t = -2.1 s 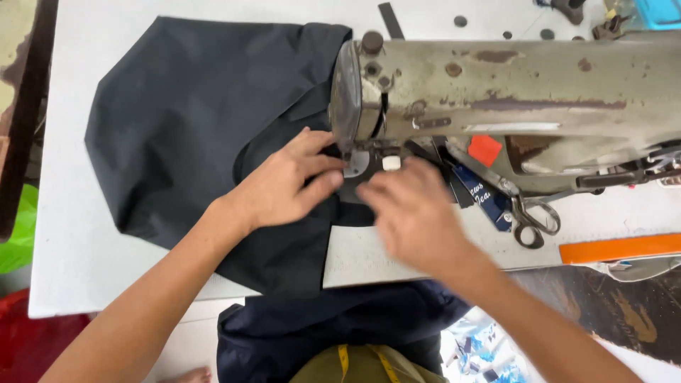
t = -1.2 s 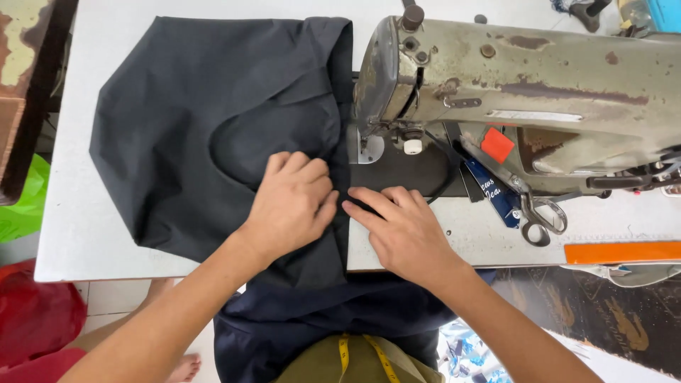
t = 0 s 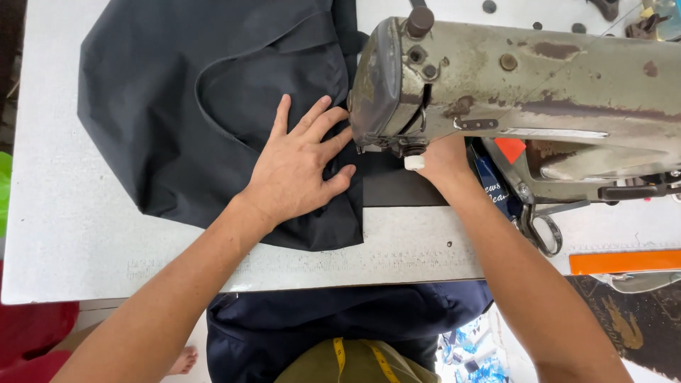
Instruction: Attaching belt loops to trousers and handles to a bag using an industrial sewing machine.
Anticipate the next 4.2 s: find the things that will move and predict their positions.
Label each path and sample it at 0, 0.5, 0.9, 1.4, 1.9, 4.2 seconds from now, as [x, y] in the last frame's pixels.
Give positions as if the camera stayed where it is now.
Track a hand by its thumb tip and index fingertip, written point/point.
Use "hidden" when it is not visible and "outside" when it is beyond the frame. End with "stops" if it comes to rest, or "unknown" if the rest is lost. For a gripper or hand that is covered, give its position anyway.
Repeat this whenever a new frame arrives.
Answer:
black fabric tote bag: [226, 115] [230, 112] [228, 116] [231, 114] [228, 101] [186, 81]
left hand: [354, 170]/[353, 131] [355, 170]/[355, 132] [353, 169]/[350, 138] [354, 167]/[349, 135] [352, 151]/[347, 123] [308, 45]/[297, 48]
right hand: [393, 170]/[401, 174] [413, 162]/[435, 179] [599, 210]/[592, 191] [600, 217]/[611, 192] [595, 217]/[585, 192] outside

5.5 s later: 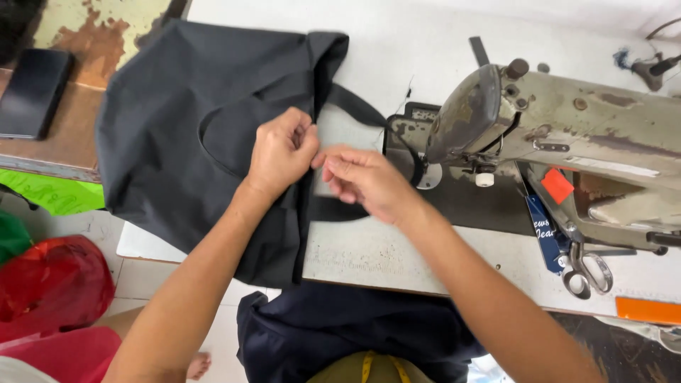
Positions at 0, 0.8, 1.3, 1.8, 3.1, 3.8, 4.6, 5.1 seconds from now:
black fabric tote bag: [213, 149] [230, 161] [174, 222] [117, 242] [283, 233] [291, 226] [293, 224] [309, 219]
left hand: [311, 128]/[307, 133] [268, 281]/[248, 270] [22, 313]/[15, 279] [281, 70]/[268, 73] [393, 184]/[400, 162] [417, 180]/[418, 159] [425, 182]/[417, 160] [421, 180]/[421, 154]
right hand: [326, 157]/[322, 174] [271, 185]/[222, 195] [157, 236]/[125, 202] [222, 215]/[233, 164] [442, 181]/[466, 184] [457, 183]/[474, 190] [464, 172]/[468, 179] [552, 188]/[555, 182]

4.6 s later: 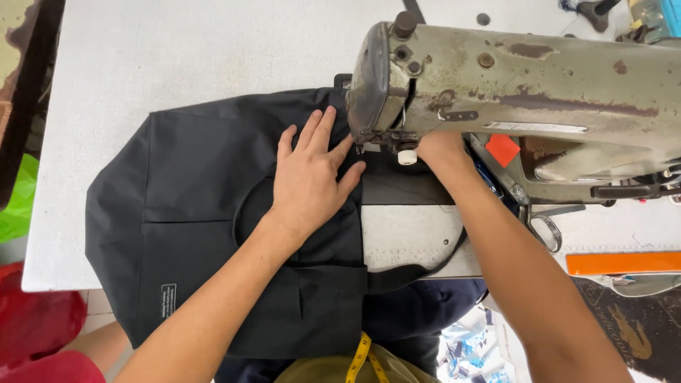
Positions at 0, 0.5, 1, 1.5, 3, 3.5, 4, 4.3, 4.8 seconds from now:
black fabric tote bag: [232, 226] [232, 223] [232, 224] [235, 220] [233, 207] [234, 194] [238, 223] [234, 233] [234, 233]
left hand: [360, 163]/[351, 140] [356, 163]/[353, 133] [366, 178]/[354, 135] [362, 181]/[351, 133] [362, 175]/[353, 131] [347, 159]/[348, 121] [366, 181]/[358, 167] [440, 164]/[399, 141] [354, 178]/[361, 189]
right hand: [417, 142]/[422, 148] [491, 154]/[493, 147] [594, 200]/[591, 180] [588, 203]/[594, 179] [589, 198]/[582, 179] unknown

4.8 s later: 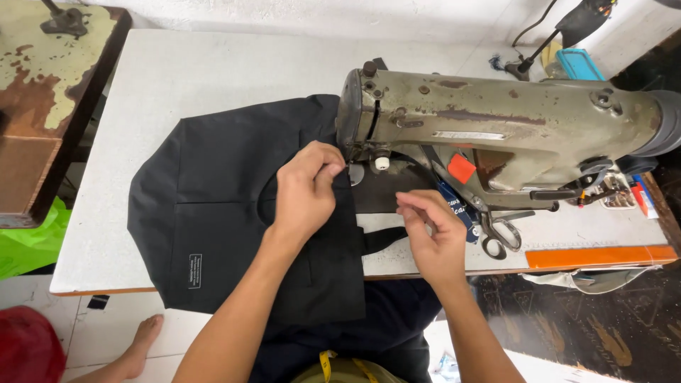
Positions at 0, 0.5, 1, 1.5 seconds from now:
black fabric tote bag: [250, 209] [251, 205] [251, 195] [206, 179]
left hand: [343, 170]/[348, 178] [330, 147]/[330, 151] [343, 186]/[344, 176] [299, 178]/[296, 149]
right hand: [407, 206]/[398, 193] [369, 180]/[363, 179] [371, 185]/[362, 183] [360, 191]/[350, 187]

